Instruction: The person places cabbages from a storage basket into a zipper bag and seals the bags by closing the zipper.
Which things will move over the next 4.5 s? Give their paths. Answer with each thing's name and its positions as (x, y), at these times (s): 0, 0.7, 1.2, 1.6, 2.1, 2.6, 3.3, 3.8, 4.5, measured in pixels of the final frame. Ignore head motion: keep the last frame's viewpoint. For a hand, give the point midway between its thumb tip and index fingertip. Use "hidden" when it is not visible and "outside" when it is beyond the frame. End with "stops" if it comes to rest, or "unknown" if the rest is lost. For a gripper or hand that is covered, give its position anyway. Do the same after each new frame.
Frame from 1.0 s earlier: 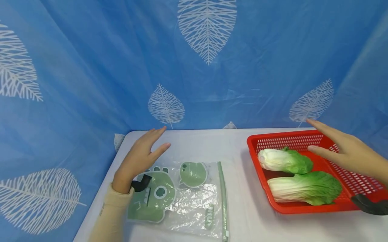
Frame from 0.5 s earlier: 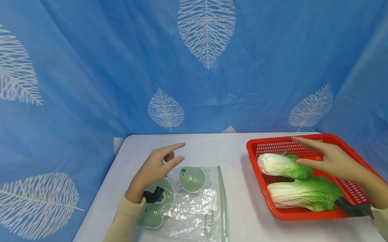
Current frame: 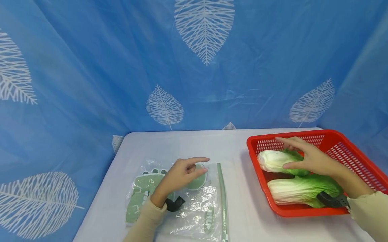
clear zipper bag with green dinosaur print: (179, 199) (179, 199) (179, 199) (178, 195) (176, 188) (172, 186) (171, 182) (168, 180) (167, 177)
napa cabbage with darker leaves: (283, 162) (283, 162) (283, 161) (283, 161) (283, 161) (285, 155) (263, 164) (249, 170) (232, 180)
left hand: (210, 166) (230, 188) (231, 197) (227, 197) (219, 187) (215, 182) (214, 176) (210, 172) (208, 175)
right hand: (282, 153) (278, 160) (277, 161) (276, 161) (276, 161) (280, 154) (254, 162) (241, 165) (222, 177)

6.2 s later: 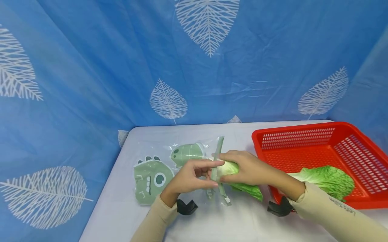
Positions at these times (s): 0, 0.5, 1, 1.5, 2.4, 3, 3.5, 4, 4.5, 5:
clear zipper bag with green dinosaur print: (179, 171) (175, 172) (175, 173) (178, 176) (171, 181) (170, 181) (170, 176) (184, 166) (187, 166) (196, 156)
napa cabbage with darker leaves: (230, 175) (226, 177) (226, 163) (224, 165) (210, 169) (203, 172) (201, 163) (203, 161) (210, 161) (210, 145)
left hand: (221, 175) (210, 164) (203, 158) (213, 160) (187, 149) (198, 155) (206, 150) (174, 139) (179, 137) (191, 122)
right hand: (217, 171) (220, 169) (229, 151) (225, 148) (225, 166) (220, 175) (216, 162) (234, 155) (238, 140) (225, 108)

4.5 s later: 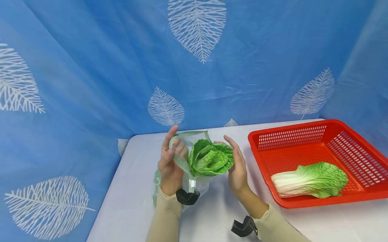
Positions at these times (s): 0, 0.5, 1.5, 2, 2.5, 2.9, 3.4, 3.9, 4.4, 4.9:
clear zipper bag with green dinosaur print: (184, 166) (192, 155) (182, 148) (197, 154) (199, 136) (191, 141) (188, 150) (194, 144) (188, 149) (192, 151)
napa cabbage with darker leaves: (206, 160) (204, 144) (194, 134) (196, 138) (199, 129) (194, 142) (192, 157) (198, 152) (192, 157) (195, 159)
left hand: (175, 138) (185, 124) (148, 114) (156, 119) (167, 112) (162, 106) (175, 117) stops
right hand: (232, 140) (217, 109) (213, 137) (213, 127) (215, 107) (213, 115) (213, 130) (218, 119) (216, 127) (216, 124)

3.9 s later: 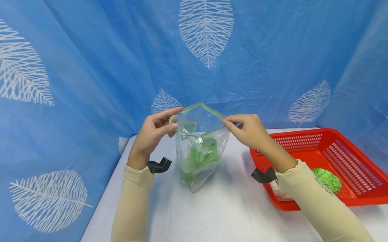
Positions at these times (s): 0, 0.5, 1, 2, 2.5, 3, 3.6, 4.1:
clear zipper bag with green dinosaur print: (199, 147) (194, 152) (197, 153) (185, 150) (183, 161) (196, 166) stops
napa cabbage with darker leaves: (203, 155) (197, 160) (200, 161) (191, 160) (181, 172) (184, 177) (184, 177) (186, 174)
left hand: (180, 117) (180, 119) (182, 120) (161, 113) (185, 129) (203, 144) (204, 146) (195, 143)
right hand: (223, 123) (220, 130) (221, 128) (216, 124) (213, 153) (233, 163) (285, 166) (294, 176)

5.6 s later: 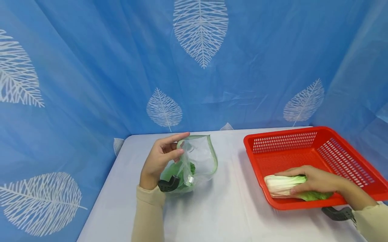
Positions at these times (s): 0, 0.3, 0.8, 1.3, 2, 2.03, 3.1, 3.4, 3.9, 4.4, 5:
clear zipper bag with green dinosaur print: (189, 165) (188, 165) (188, 165) (187, 164) (185, 164) (185, 164) (183, 164) (183, 165) (184, 165) (182, 165) (178, 166)
napa cabbage with darker leaves: (180, 174) (179, 175) (179, 174) (179, 174) (177, 174) (177, 174) (174, 174) (175, 173) (176, 174) (173, 175) (169, 176)
napa cabbage with pale green leaves: (298, 187) (297, 186) (295, 178) (291, 171) (278, 168) (277, 168) (245, 169) (238, 168) (229, 165) (215, 162) (206, 165)
right hand: (287, 183) (287, 182) (288, 173) (285, 166) (274, 160) (273, 160) (240, 164) (233, 164) (222, 161) (207, 159) (196, 160)

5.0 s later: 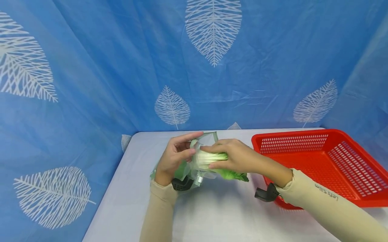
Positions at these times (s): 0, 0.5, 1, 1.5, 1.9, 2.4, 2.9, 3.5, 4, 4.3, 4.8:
clear zipper bag with green dinosaur print: (189, 164) (187, 162) (184, 160) (183, 160) (183, 159) (189, 162) (189, 162) (189, 162) (187, 163) (180, 160) (199, 136)
napa cabbage with darker leaves: (180, 174) (181, 171) (178, 169) (178, 168) (178, 168) hidden hidden hidden (184, 176) (182, 175) (208, 157)
napa cabbage with pale green leaves: (218, 163) (216, 159) (213, 160) (210, 162) (210, 158) (205, 159) (206, 159) (202, 158) (200, 154) (192, 141) (196, 121)
left hand: (198, 142) (191, 138) (184, 135) (177, 134) (181, 134) (193, 138) (188, 137) (176, 134) (171, 134) (153, 126) (150, 108)
right hand: (206, 159) (208, 156) (214, 160) (228, 157) (227, 149) (211, 156) (217, 148) (223, 159) (218, 151) (214, 125) (220, 89)

